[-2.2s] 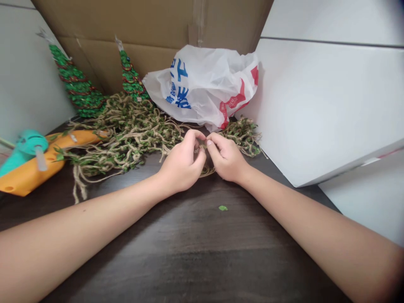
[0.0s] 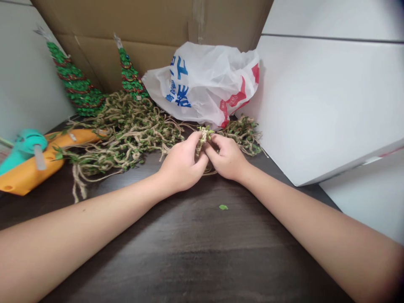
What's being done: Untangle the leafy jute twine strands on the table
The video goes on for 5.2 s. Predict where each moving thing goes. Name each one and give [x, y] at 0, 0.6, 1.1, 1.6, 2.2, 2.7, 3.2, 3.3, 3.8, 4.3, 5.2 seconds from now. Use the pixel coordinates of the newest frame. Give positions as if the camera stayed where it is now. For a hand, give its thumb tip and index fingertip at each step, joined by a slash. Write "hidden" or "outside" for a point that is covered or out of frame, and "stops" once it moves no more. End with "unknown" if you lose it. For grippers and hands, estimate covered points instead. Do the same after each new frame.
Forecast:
left hand: [203, 153]/[209, 139] [204, 158]/[208, 148] stops
right hand: [202, 145]/[202, 150] [204, 148]/[204, 155] [204, 148]/[204, 155] [204, 149]/[206, 156] [205, 150]/[207, 157] stops

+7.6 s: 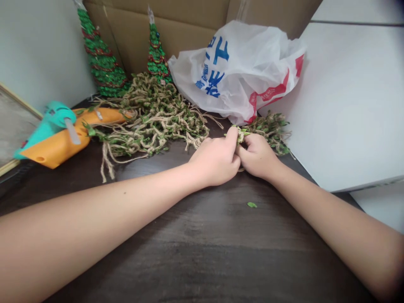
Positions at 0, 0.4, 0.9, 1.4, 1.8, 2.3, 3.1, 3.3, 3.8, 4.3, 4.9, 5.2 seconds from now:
leafy jute twine strand: [241, 138] [243, 138] [241, 136] [236, 141] [236, 143] [236, 141] [237, 141] [238, 138] [238, 143] stops
left hand: [233, 155]/[236, 142] [236, 155]/[238, 142] [233, 153]/[235, 140] [231, 142]/[230, 147] [242, 133]/[230, 148] [232, 141]/[233, 147] [230, 142]/[231, 148] [232, 140]/[231, 150] [240, 137]/[229, 154] [235, 139]/[236, 135] [231, 140]/[237, 136] [229, 143]/[236, 135]
right hand: [233, 146]/[238, 153] [233, 146]/[238, 153] [233, 141]/[239, 151] [243, 127]/[241, 136] [241, 130]/[239, 138] [240, 138]/[238, 144] [245, 143]/[241, 147] [239, 139]/[242, 146] [240, 137]/[250, 149] [238, 140]/[252, 152] [236, 139]/[235, 131] [238, 142]/[230, 134]

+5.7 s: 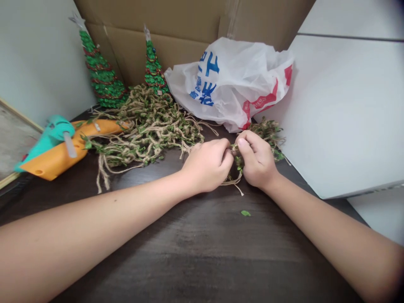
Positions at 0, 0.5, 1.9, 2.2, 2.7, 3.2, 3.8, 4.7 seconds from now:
leafy jute twine strand: [236, 158] [235, 154] [238, 144] [240, 142] [235, 137] [233, 144] [238, 138] [238, 138]
left hand: [230, 151]/[229, 154] [228, 144]/[226, 146] [234, 144]/[229, 151] [239, 141]/[238, 147] [233, 139]/[236, 136] [229, 138]/[223, 151] [229, 143]/[226, 147] [235, 144]/[230, 150]
right hand: [238, 140]/[239, 152] [241, 133]/[240, 143] [242, 133]/[240, 143] [237, 135]/[231, 146] [229, 142]/[222, 136] [222, 152]/[227, 158] [246, 136]/[236, 129] [239, 135]/[233, 140]

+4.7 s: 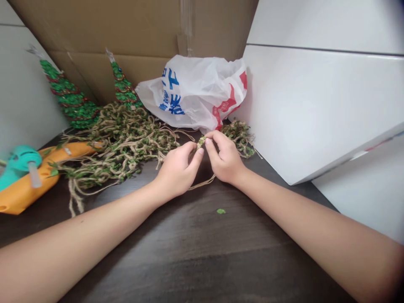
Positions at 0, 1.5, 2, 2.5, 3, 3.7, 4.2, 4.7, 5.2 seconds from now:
leafy jute twine strand: [202, 145] [202, 153] [202, 145] [222, 157] [223, 136] hidden hidden hidden hidden
leafy jute twine strand: hidden hidden hidden hidden hidden hidden [116, 127] [218, 110] [199, 147]
left hand: [203, 150]/[202, 155] [202, 149]/[195, 163] [194, 146]/[195, 146] [197, 155]/[196, 146] [213, 182]/[214, 180] [218, 199]/[227, 189] [218, 196]/[223, 188] [217, 193]/[215, 193] [197, 159]/[190, 147]
right hand: [206, 141]/[203, 146] [203, 148]/[204, 156] [201, 147]/[211, 153] [215, 115]/[222, 128] [221, 106]/[219, 99] [139, 146]/[136, 138] [115, 114]/[121, 123] [256, 21]/[252, 35] [213, 145]/[211, 154]

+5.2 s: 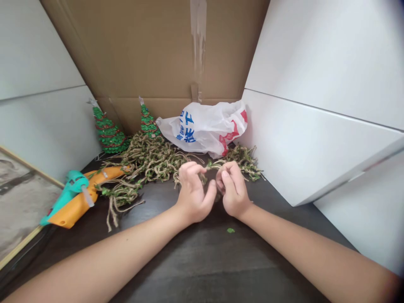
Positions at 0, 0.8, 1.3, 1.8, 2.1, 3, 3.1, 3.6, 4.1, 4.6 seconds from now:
leafy jute twine strand: [212, 173] [208, 170] [210, 177] [212, 176] [213, 177] [210, 172] [211, 172] [210, 168] [206, 167] [206, 168]
left hand: [211, 182]/[206, 173] [208, 173]/[209, 173] [209, 175]/[212, 176] [213, 174]/[212, 174] [213, 174]/[213, 177] [208, 171]/[210, 171] [210, 172]/[211, 175] [211, 172]/[216, 168] [209, 170]/[213, 168] [209, 171]/[212, 172]
right hand: [224, 171]/[222, 178] [214, 185]/[216, 168] [214, 173]/[210, 171] [218, 172]/[210, 171] [215, 175]/[211, 176] [214, 170]/[213, 178] [216, 168]/[214, 175] [211, 170]/[209, 177] [208, 172]/[207, 182] [208, 174]/[209, 184]

